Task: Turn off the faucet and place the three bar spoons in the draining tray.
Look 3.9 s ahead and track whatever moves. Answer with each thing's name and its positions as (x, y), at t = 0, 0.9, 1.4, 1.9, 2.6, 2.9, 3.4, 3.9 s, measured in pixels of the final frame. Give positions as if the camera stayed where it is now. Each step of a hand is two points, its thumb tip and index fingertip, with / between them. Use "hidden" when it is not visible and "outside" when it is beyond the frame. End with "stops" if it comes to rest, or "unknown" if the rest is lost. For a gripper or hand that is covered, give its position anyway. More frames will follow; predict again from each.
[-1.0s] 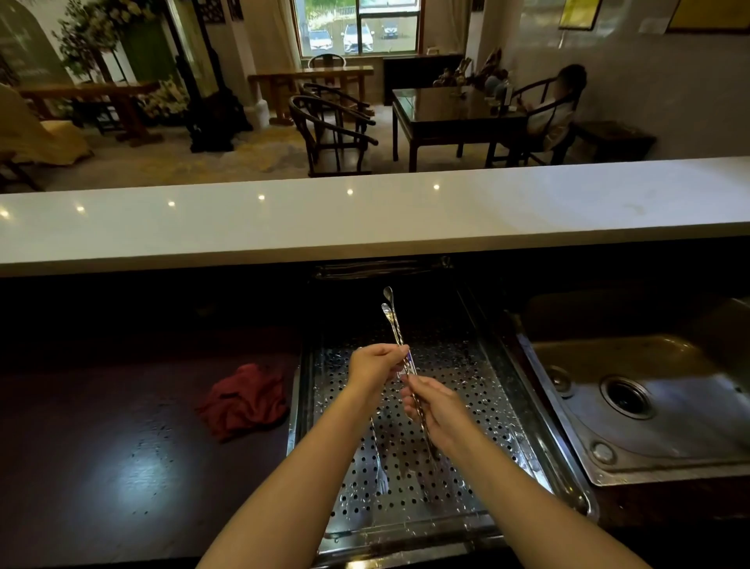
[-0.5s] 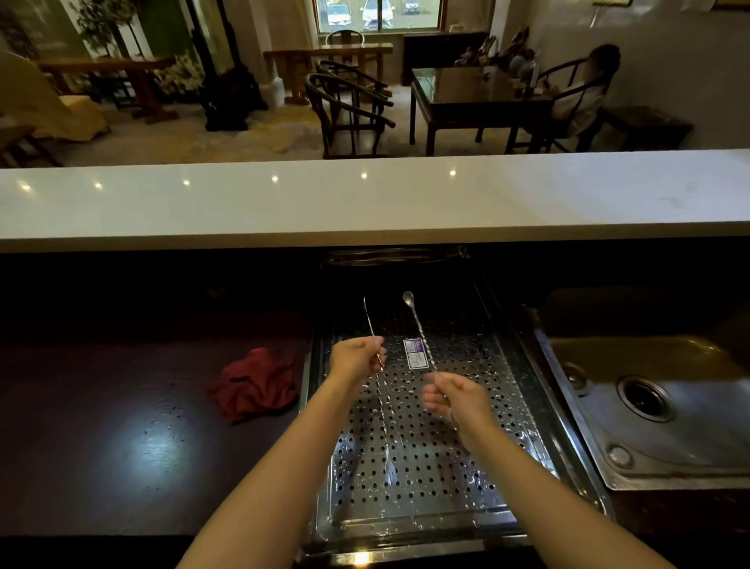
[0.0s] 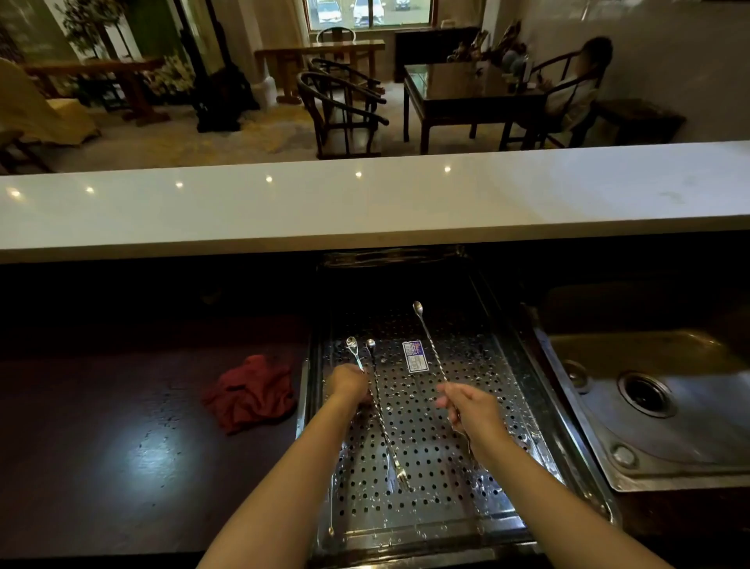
long twisted metal bar spoon: (446, 382) (418, 389) (420, 388) (457, 400) stops
long twisted metal bar spoon: (376, 408) (380, 417) (380, 417) (380, 417) (385, 414) (409, 396) (418, 404) (414, 402)
left hand: (361, 376)/(368, 375) (408, 356)/(413, 353) (382, 359)/(386, 358) (361, 403)/(366, 392) (364, 410)/(358, 387) (387, 403)/(376, 389) (363, 406)/(365, 388) (398, 395)/(388, 377)
right hand: (446, 388)/(434, 388) (419, 390)/(409, 394) (419, 382)/(416, 387) (460, 403)/(458, 394) (390, 424)/(389, 421) (414, 407)/(410, 415) (422, 417)/(423, 406) (455, 400)/(463, 384)

